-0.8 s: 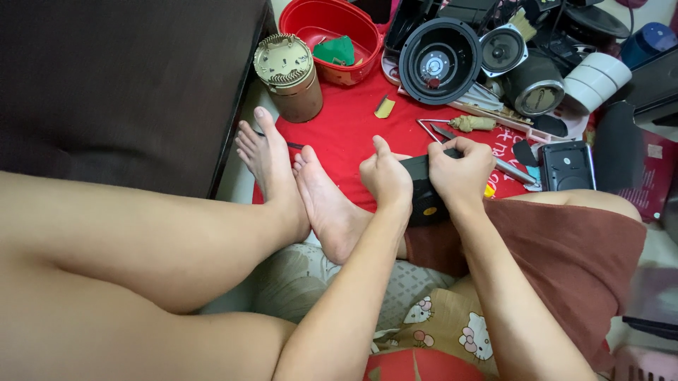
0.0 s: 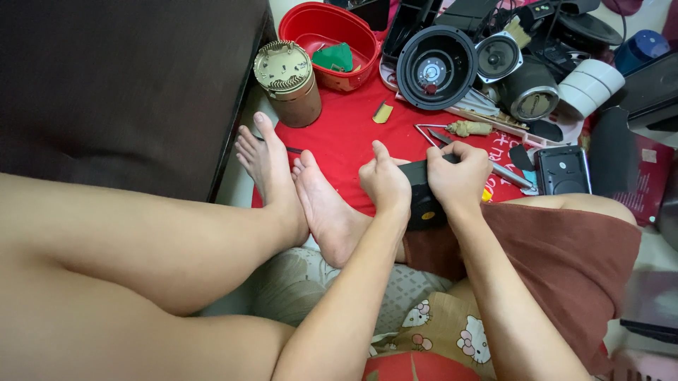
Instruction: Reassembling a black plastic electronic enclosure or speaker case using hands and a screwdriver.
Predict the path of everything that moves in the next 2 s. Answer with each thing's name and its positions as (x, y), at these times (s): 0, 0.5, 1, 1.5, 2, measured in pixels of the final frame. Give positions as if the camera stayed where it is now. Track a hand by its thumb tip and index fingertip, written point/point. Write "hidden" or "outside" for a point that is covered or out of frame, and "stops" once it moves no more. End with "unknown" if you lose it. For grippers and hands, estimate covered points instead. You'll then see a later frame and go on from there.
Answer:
black plastic enclosure: (423, 192) (423, 192) (434, 191) (419, 178) (420, 138)
left hand: (375, 143)/(408, 162) (375, 144)/(408, 162) (389, 141)/(421, 165) (501, 177)/(473, 198) (483, 136)/(471, 165)
right hand: (440, 151)/(437, 153) (439, 150)/(436, 152) (449, 155)/(460, 158) (473, 178)/(454, 191) (472, 161)/(458, 169)

